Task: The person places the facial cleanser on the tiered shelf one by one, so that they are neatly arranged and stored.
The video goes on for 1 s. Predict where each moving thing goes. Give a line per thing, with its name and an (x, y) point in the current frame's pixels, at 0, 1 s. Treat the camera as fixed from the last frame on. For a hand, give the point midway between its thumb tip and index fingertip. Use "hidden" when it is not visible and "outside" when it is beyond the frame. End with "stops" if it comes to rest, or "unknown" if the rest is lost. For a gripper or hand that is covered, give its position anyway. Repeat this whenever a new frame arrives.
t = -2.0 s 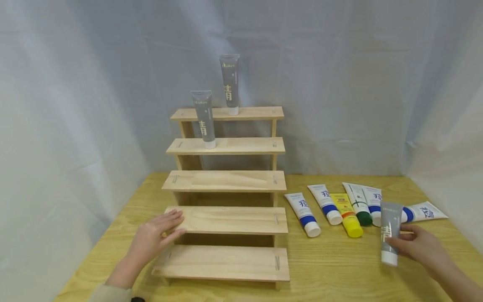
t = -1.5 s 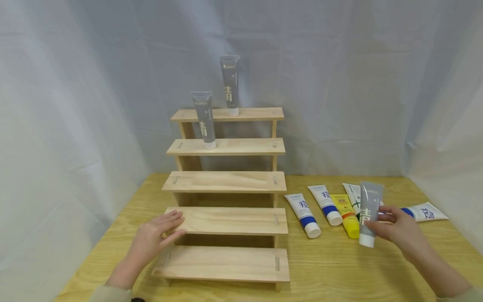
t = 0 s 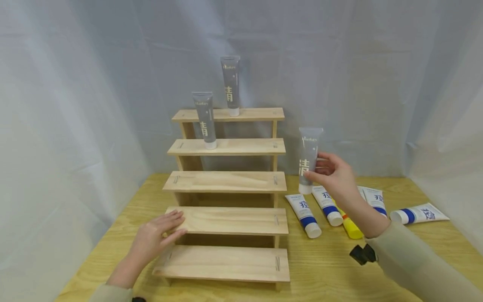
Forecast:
gray cleanser tube with white cap: (309, 159) (278, 131)
right hand: (297, 163) (270, 139)

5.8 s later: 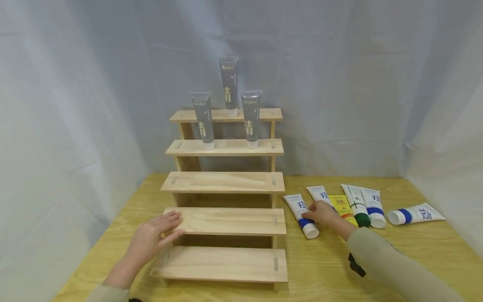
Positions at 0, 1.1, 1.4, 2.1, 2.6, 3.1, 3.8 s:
white and blue cleanser tube: hidden (300, 214) (300, 214) (303, 207) (308, 195) (313, 184) (312, 174)

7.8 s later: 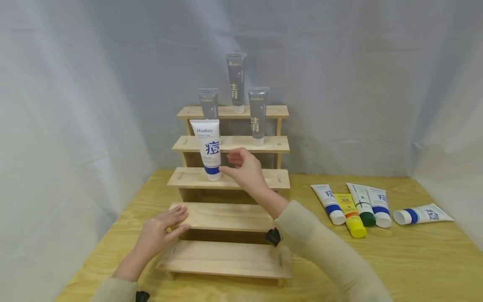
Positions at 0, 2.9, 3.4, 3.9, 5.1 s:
white and blue cleanser tube: (328, 203) hidden (325, 200) (323, 199) (326, 185)

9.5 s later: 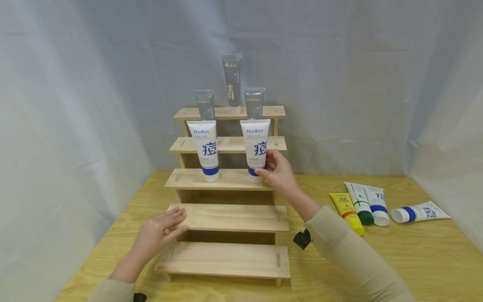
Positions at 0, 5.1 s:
yellow cleanser tube: (347, 212) (339, 196)
right hand: (249, 162) (330, 200)

